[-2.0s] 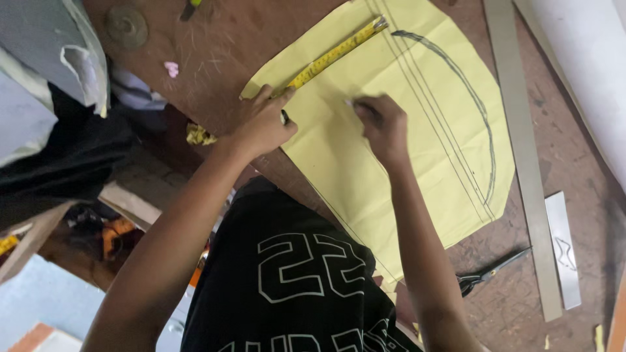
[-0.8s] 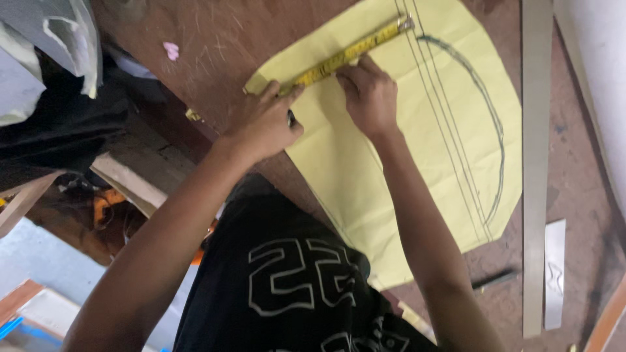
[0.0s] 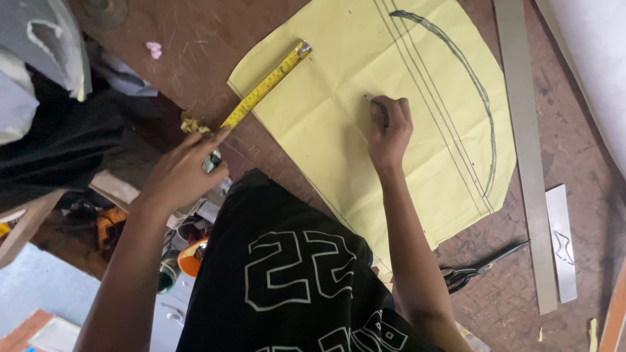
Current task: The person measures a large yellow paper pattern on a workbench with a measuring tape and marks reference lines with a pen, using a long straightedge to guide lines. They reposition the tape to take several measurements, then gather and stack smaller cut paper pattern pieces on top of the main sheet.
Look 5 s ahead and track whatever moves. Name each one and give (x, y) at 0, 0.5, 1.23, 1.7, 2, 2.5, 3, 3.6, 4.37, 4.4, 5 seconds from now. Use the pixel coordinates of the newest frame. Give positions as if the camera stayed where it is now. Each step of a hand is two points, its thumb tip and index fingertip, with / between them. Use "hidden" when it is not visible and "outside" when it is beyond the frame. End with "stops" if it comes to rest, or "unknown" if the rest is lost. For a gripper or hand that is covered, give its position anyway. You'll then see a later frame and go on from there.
tape measure with yellow blade: (211, 160) (214, 163) (214, 167) (218, 165) (220, 164) (223, 164) (226, 163) (221, 160) stops
dark pen: (380, 110) (388, 113) (384, 119) (388, 118) (387, 118) (389, 120) (390, 120) (380, 98) (342, 67) stops
right hand: (377, 105)/(376, 100) (383, 108)/(383, 103) (379, 113)/(378, 108) (382, 114)/(381, 110) (381, 113)/(381, 110) (383, 114)/(382, 111) (385, 114)/(384, 111) (375, 96)/(374, 91) (332, 63)/(331, 58) stops

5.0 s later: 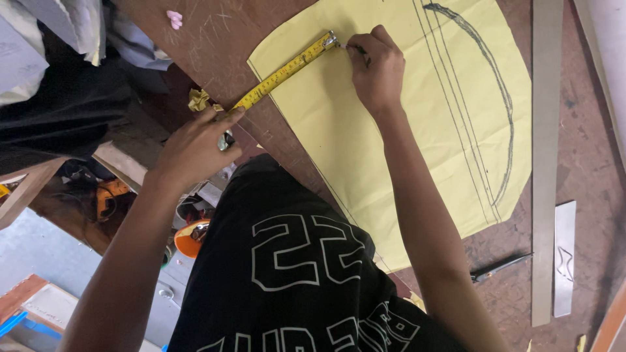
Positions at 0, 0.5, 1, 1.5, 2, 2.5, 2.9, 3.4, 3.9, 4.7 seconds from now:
tape measure with yellow blade: (226, 140) (225, 140) (237, 158) (354, 242) (384, 260) (385, 260) (381, 258) (381, 258) (381, 257) (322, 206)
dark pen: (361, 53) (355, 48) (487, 178) (512, 247) (496, 215) (499, 219) (489, 225) (494, 225) (495, 226) (531, 205)
long gray-brown straightedge: (546, 122) (546, 122) (546, 122) (546, 122) (546, 122) (546, 122) (546, 122) (546, 122) (546, 122) (535, 163)
left hand: (236, 150)/(240, 109) (236, 151)/(236, 109) (251, 168)/(257, 123) (360, 250)/(378, 216) (391, 263)/(397, 230) (394, 264)/(394, 229) (392, 261)/(389, 228) (389, 263)/(388, 229) (388, 262)/(386, 229) (333, 191)/(304, 158)
right hand: (352, 49)/(352, 45) (353, 43)/(351, 42) (488, 182)/(497, 171) (510, 241)/(515, 233) (476, 219)/(493, 209) (475, 223)/(492, 210) (475, 223)/(493, 210) (478, 224)/(494, 211) (480, 225)/(496, 212) (513, 203)/(539, 203)

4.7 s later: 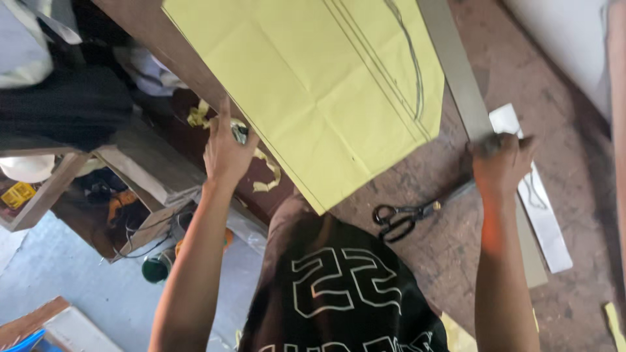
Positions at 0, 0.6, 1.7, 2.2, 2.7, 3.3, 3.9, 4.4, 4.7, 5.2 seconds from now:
tape measure with yellow blade: (239, 132) (173, 29) (167, 51) stops
dark pen: (491, 144) (508, 145) (387, 131) (390, 160) hidden hidden (438, 240) (434, 240) stops
long gray-brown straightedge: (462, 83) (452, 37) (324, 72) (310, 67) (318, 83) (316, 78) (316, 88) (318, 94) (326, 103) (324, 97)
black scissors: (421, 212) (421, 212) (421, 212) (421, 212) (435, 220) (508, 288) (493, 296) stops
left hand: (259, 128)/(222, 91) (188, 22)/outside outside outside outside outside outside outside outside outside
right hand: (472, 146)/(498, 140) (481, 148)/(514, 136) (372, 127)/(379, 118) (370, 166)/(386, 144) (413, 219)/(441, 237) (506, 289)/(529, 308) (406, 221)/(438, 224) (400, 229)/(429, 231) (397, 233)/(425, 231) (400, 227)/(429, 227)

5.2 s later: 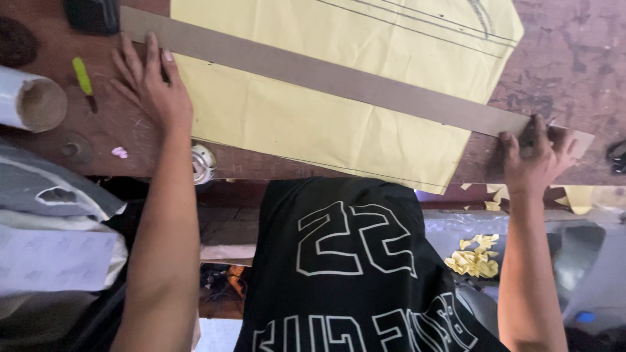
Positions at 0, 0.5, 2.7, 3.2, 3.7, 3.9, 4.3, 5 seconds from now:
dark pen: (549, 125) (551, 126) (413, 124) (524, 147) (527, 104) (513, 113) outside outside
long gray-brown straightedge: (347, 82) (325, 77) (320, 93) (317, 87) (314, 79) (315, 74) outside outside
left hand: (167, 49)/(152, 28) (175, 59)/(149, 30) (167, 34)/(153, 17) unknown
right hand: (502, 137)/(536, 115) (503, 129)/(540, 108) (406, 123)/(409, 121) (513, 145)/(520, 141) (487, 145)/(513, 104) (503, 122)/(504, 105) (622, 37)/(621, 19) (597, 9)/outside

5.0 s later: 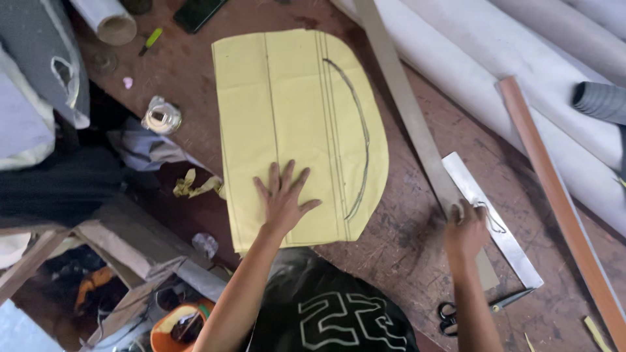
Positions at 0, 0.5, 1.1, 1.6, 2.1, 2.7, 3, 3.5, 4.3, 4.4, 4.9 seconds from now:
tape measure with yellow blade: (162, 116) (162, 116) (162, 116) (162, 116) (162, 116) (162, 116) (168, 114) (169, 122) (240, 233) (236, 252) (228, 262)
dark pen: (467, 207) (406, 215) (413, 222) (411, 222) (411, 221) (409, 219) (384, 200) (303, 186) (302, 155) hidden hidden
large yellow paper pattern: (296, 139) (295, 137) (295, 137) (295, 137) (295, 137) (295, 137) (295, 134) (292, 125) (293, 128) (297, 130) (278, 140)
left hand: (320, 203)/(306, 168) (281, 151)/(238, 137) (263, 135)/(221, 116) (249, 114)/(210, 88) (236, 83)/(198, 53) (122, 73)/(62, 14) (198, 126)/(164, 88) (186, 128)/(162, 107) (253, 238)/(230, 207) (246, 239)/(220, 218) (224, 238)/(227, 239)
right hand: (453, 208)/(458, 201) (383, 225)/(398, 209) (397, 221)/(402, 212) (395, 225)/(400, 214) (396, 222)/(401, 212) (400, 215)/(398, 207) (382, 201)/(380, 190) (298, 186)/(296, 163) (293, 155)/(293, 139) (315, 124)/(318, 97) (296, 142)/(325, 121)

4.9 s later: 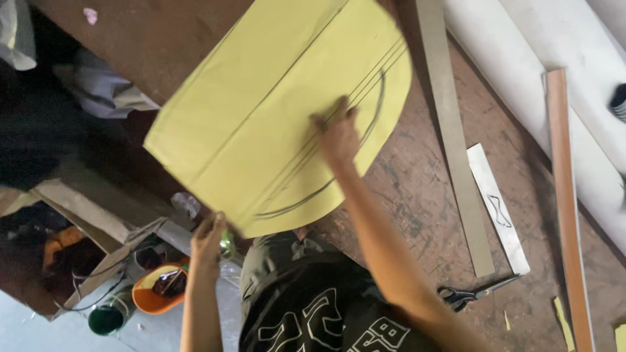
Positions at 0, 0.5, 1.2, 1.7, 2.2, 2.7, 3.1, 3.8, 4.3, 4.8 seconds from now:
tape measure with yellow blade: (224, 242) (121, 133) (234, 135) (286, 175) (248, 149) (256, 142) (257, 143) (218, 127) (87, 105) (113, 67)
dark pen: hidden hidden hidden (319, 184) (377, 157) (382, 163) (398, 177) (379, 158) (388, 166) (385, 180)
large yellow paper pattern: (289, 112) (279, 123) (276, 100) (275, 101) (275, 101) (275, 101) (275, 101) (275, 101) (275, 101) (268, 107)
left hand: (220, 217)/(221, 215) (145, 122)/(133, 111) (243, 156)/(264, 106) (300, 199)/(309, 155) (263, 163)/(271, 143) (266, 155)/(279, 139) (263, 154)/(278, 137) (222, 141)/(236, 108) (118, 112)/(118, 107) (130, 72)/(131, 67)
right hand: (310, 117)/(346, 95) (290, 175)/(337, 162) (293, 160)/(325, 146) (298, 186)/(297, 175) (369, 148)/(370, 144) (371, 148)/(376, 146) (398, 166)/(399, 163) (368, 148)/(376, 139) (378, 155)/(383, 147) (374, 170)/(397, 160)

